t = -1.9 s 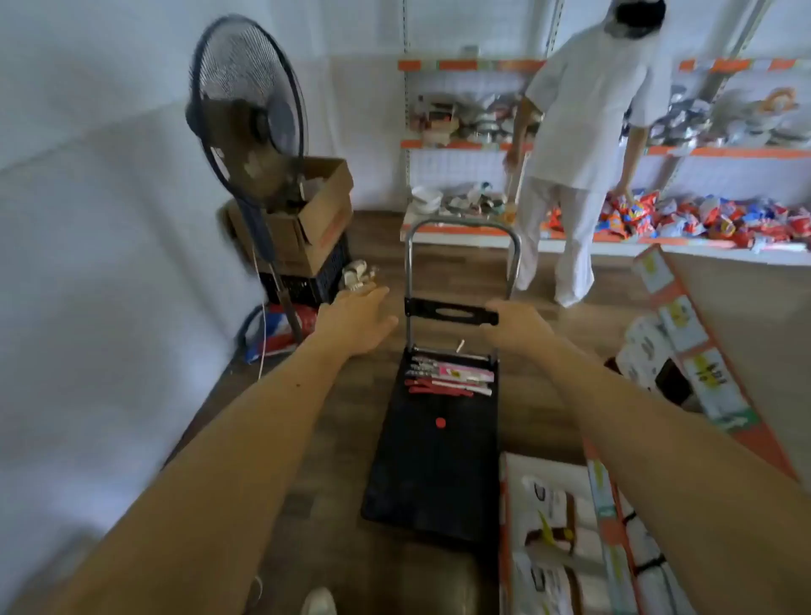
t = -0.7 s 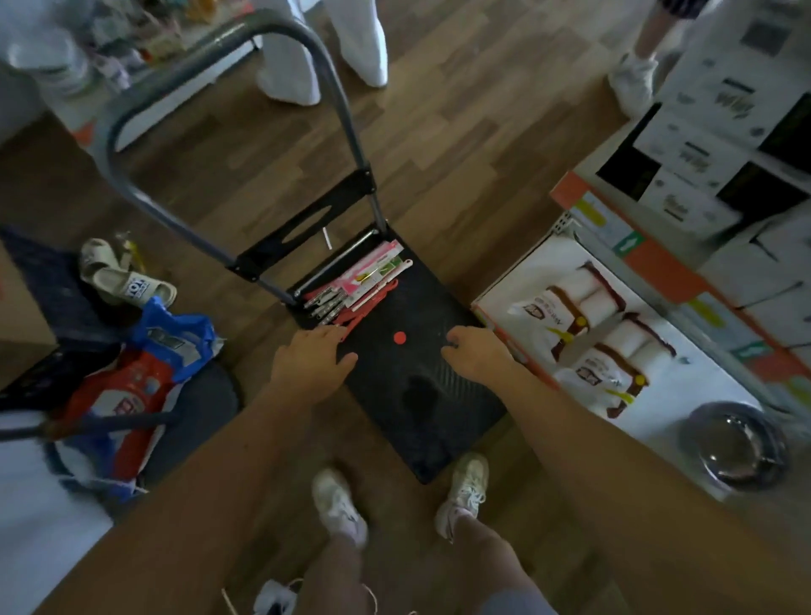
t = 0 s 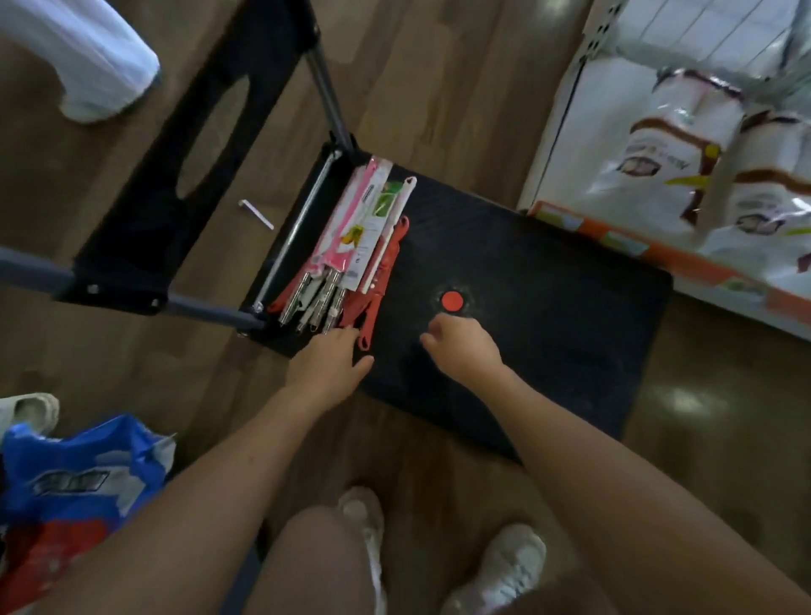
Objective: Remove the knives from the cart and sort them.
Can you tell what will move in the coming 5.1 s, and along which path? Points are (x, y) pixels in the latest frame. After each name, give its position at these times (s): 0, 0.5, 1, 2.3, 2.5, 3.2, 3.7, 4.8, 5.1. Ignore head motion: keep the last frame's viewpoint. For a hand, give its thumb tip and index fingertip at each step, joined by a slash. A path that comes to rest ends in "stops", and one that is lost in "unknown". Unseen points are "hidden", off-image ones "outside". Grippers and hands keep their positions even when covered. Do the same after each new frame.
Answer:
red sheathed knife with white sticker: hidden (361, 307) (365, 295) (485, 311) (545, 334) (584, 357) stops
red sheathed knife: (380, 289) (380, 289) (392, 295) (532, 308) (582, 327) (608, 372) (603, 378) stops
left hand: (374, 353)/(362, 339) (357, 331)/(344, 304) (346, 315)/(345, 297) (491, 356)/(487, 363) (537, 381)/(531, 384) (580, 403)/(571, 397) (575, 412)/(558, 396) (423, 308)/(413, 286) (412, 281)/(407, 267)
right hand: (423, 331)/(431, 334) (365, 309)/(391, 302) (379, 325)/(392, 324) (517, 336)/(527, 345) (564, 351)/(571, 359) (599, 395)/(603, 402) (607, 379)/(605, 380) (454, 309)/(450, 293) (440, 286)/(430, 262)

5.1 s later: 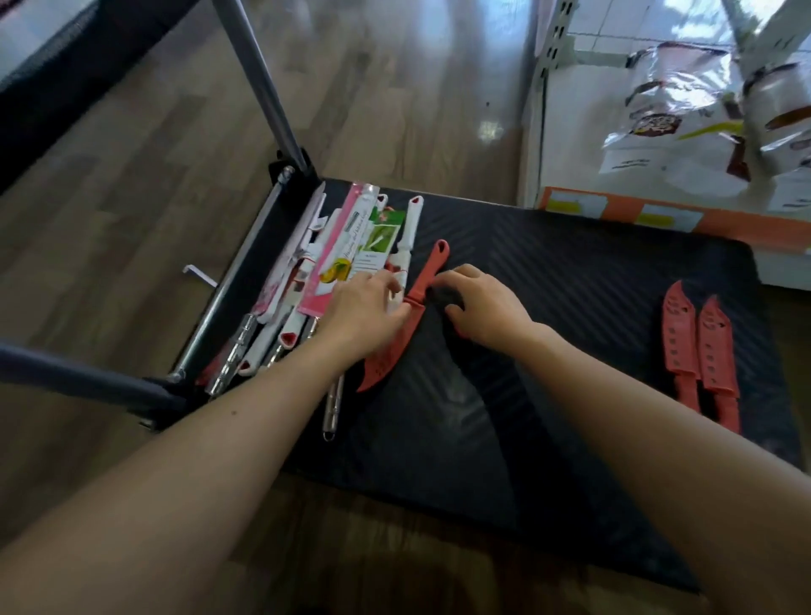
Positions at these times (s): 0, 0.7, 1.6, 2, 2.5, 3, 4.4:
red sheathed knife: (405, 320) (405, 320) (547, 286) (681, 285) (750, 327) (743, 360) (719, 361)
white sheathed knife: (405, 247) (402, 281) (522, 291) (573, 257) (628, 325) (637, 348) (642, 355)
left hand: (406, 300)/(397, 287) (407, 236)/(434, 222) (462, 273)/(465, 268) (536, 269)/(530, 269) (635, 357)/(629, 370) (647, 379)/(638, 388) (487, 326)/(457, 322)
right hand: (447, 304)/(427, 276) (439, 277)/(409, 248) (577, 314)/(572, 309) (673, 311)/(679, 314) (726, 358)/(739, 367) (724, 388)/(740, 397) (565, 346)/(570, 346)

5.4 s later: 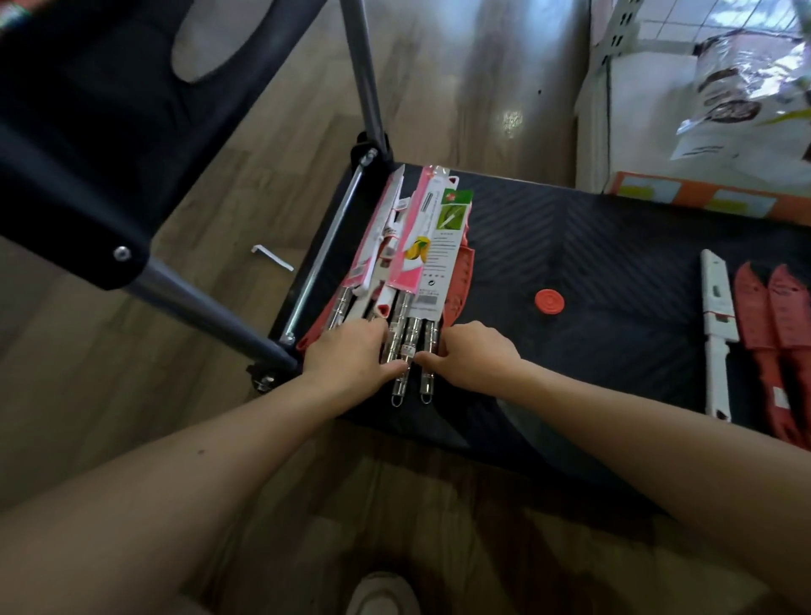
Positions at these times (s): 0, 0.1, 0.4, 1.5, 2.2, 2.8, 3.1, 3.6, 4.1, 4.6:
steel knife in pink sleeve: (408, 269) (408, 269) (408, 269) (431, 251) (509, 253) (580, 280) (585, 303) (601, 318) stops
steel knife in green sleeve: (432, 294) (432, 294) (434, 295) (491, 259) (589, 264) (646, 309) (643, 320) stops
left hand: (411, 356)/(385, 337) (416, 360)/(393, 335) (411, 361)/(383, 334) (446, 313)/(448, 331) (523, 310)/(514, 326) (576, 339)/(555, 353) (585, 367)/(559, 374) (600, 389)/(579, 398) (559, 327)/(533, 313) (438, 310)/(416, 297)
right hand: (413, 348)/(447, 363) (412, 346)/(445, 364) (411, 343)/(444, 359) (483, 313)/(500, 329) (568, 314)/(588, 334) (638, 361)/(646, 368) (633, 379)/(647, 384) (628, 381)/(663, 392) (589, 312)/(600, 312) (487, 313)/(509, 319)

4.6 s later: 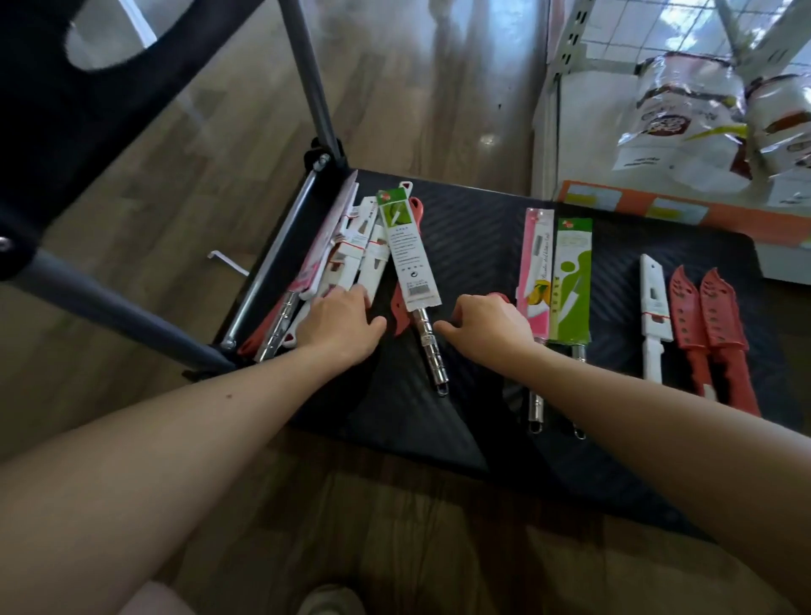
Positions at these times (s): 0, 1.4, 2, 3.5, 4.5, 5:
steel knife in pink sleeve: (308, 275) (337, 269) (429, 250) (525, 312) (520, 297) (520, 297)
steel knife in green sleeve: (417, 287) (423, 288) (499, 273) (610, 321) (584, 247) (584, 247)
left hand: (384, 312)/(364, 300) (331, 329)/(320, 318) (432, 305)/(413, 296) (528, 344)/(505, 332) (420, 310)/(396, 284) (362, 287)/(332, 269)
right hand: (433, 315)/(456, 322) (413, 340)/(439, 350) (481, 325)/(510, 340) (578, 340)/(612, 338) (469, 306)/(475, 291) (403, 264)/(399, 251)

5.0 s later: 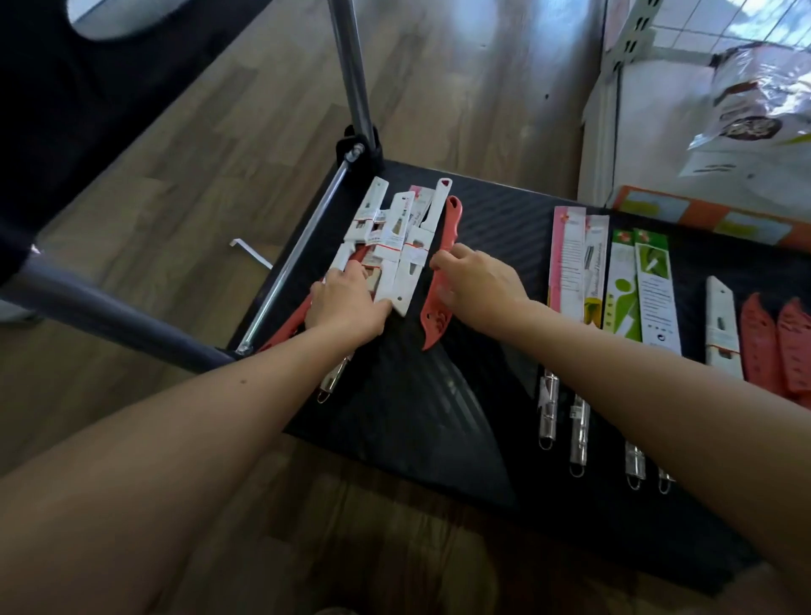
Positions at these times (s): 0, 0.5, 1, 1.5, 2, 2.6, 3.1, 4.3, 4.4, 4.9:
red sheathed knife: (441, 276) (441, 276) (454, 274) (460, 264) (555, 216) (714, 297) outside outside outside outside
white sheathed knife with label: (393, 243) (393, 243) (393, 245) (402, 238) (465, 229) (614, 249) (765, 321) (804, 381) stops
left hand: (390, 295)/(359, 271) (401, 301)/(372, 256) (389, 299)/(369, 278) (392, 283)/(373, 275) (460, 280)/(444, 275) (599, 305)/(582, 298) (721, 364)/(719, 363) (802, 433)/(748, 400) (800, 425)/(750, 389) (688, 373)/(649, 346)
right hand: (437, 272)/(432, 257) (463, 257)/(429, 232) (475, 242)/(441, 228) (494, 240)/(474, 227) (555, 239)/(557, 246) (692, 322)/(689, 326) outside outside outside (745, 385)/(751, 342)

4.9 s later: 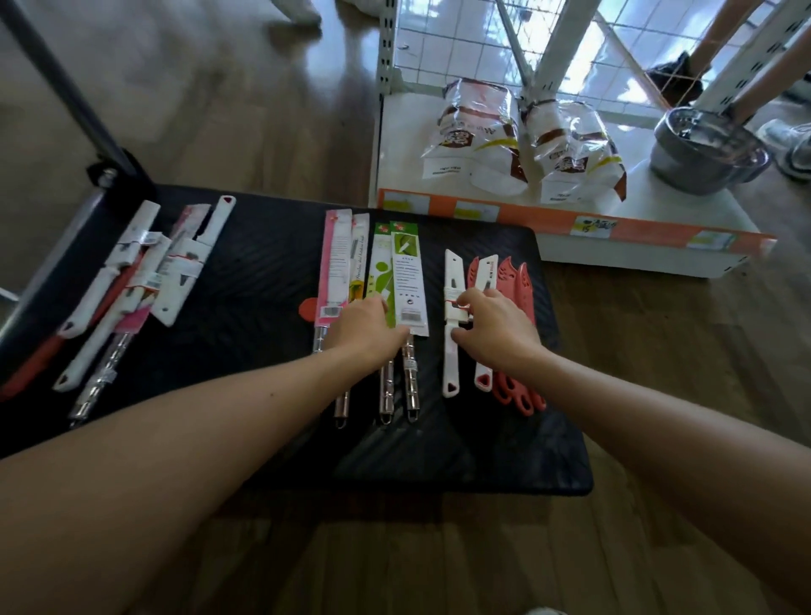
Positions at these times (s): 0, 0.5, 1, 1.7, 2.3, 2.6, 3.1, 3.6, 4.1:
white sheathed knife with label: (485, 304) (485, 312) (479, 312) (450, 319) (438, 291) stops
left hand: (409, 321)/(389, 307) (422, 315)/(399, 304) (421, 320)/(400, 311) (414, 309)/(392, 299) (360, 312)/(341, 303) (265, 325)/(245, 305) (176, 312)/(152, 294) (99, 347)/(62, 333) (118, 336)/(88, 335)
right hand: (451, 322)/(457, 290) (468, 347)/(491, 321) (469, 342)/(479, 341) (434, 356)/(459, 325) (407, 324)/(430, 296) (369, 339)/(394, 301) (197, 327)/(223, 298) (180, 292)/(195, 274) (246, 236)/(204, 210)

